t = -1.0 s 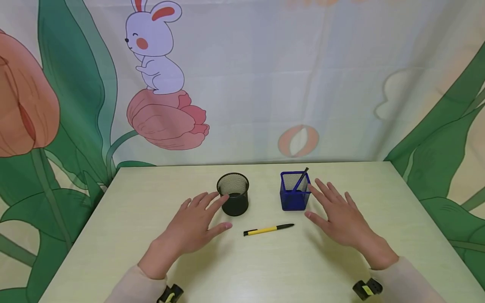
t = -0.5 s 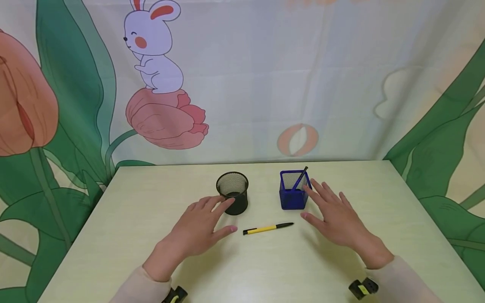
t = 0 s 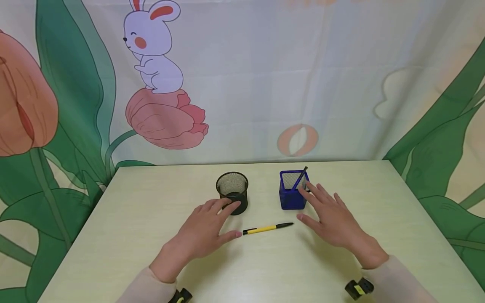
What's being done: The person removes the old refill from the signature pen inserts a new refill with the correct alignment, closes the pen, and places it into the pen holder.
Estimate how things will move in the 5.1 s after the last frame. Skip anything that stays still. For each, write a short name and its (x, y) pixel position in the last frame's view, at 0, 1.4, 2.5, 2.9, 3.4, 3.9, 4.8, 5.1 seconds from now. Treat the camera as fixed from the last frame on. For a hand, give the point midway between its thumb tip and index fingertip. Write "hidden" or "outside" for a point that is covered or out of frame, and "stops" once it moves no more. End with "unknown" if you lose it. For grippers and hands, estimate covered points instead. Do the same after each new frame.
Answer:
left hand: (236, 209) (245, 212) (246, 216) (245, 220) stops
right hand: (287, 196) (281, 201) (277, 210) (277, 215) (277, 217) (276, 217) (274, 221) (274, 221)

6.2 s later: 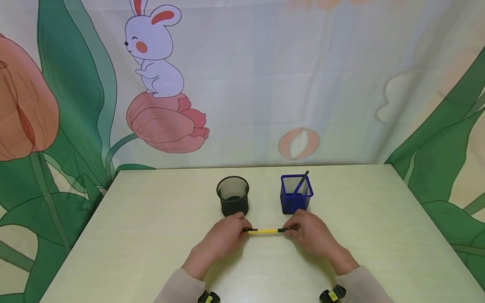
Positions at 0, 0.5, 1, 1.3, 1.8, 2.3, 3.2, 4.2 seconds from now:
yellow and black pen: (270, 231) (270, 227) (270, 221) (270, 218) (270, 216) (270, 213) (269, 204) (270, 201)
left hand: (244, 223) (243, 220) (242, 214) (242, 213) (241, 210) (241, 208) (240, 200) (243, 198)
right hand: (275, 223) (275, 219) (275, 214) (276, 212) (277, 210) (276, 207) (278, 198) (277, 196)

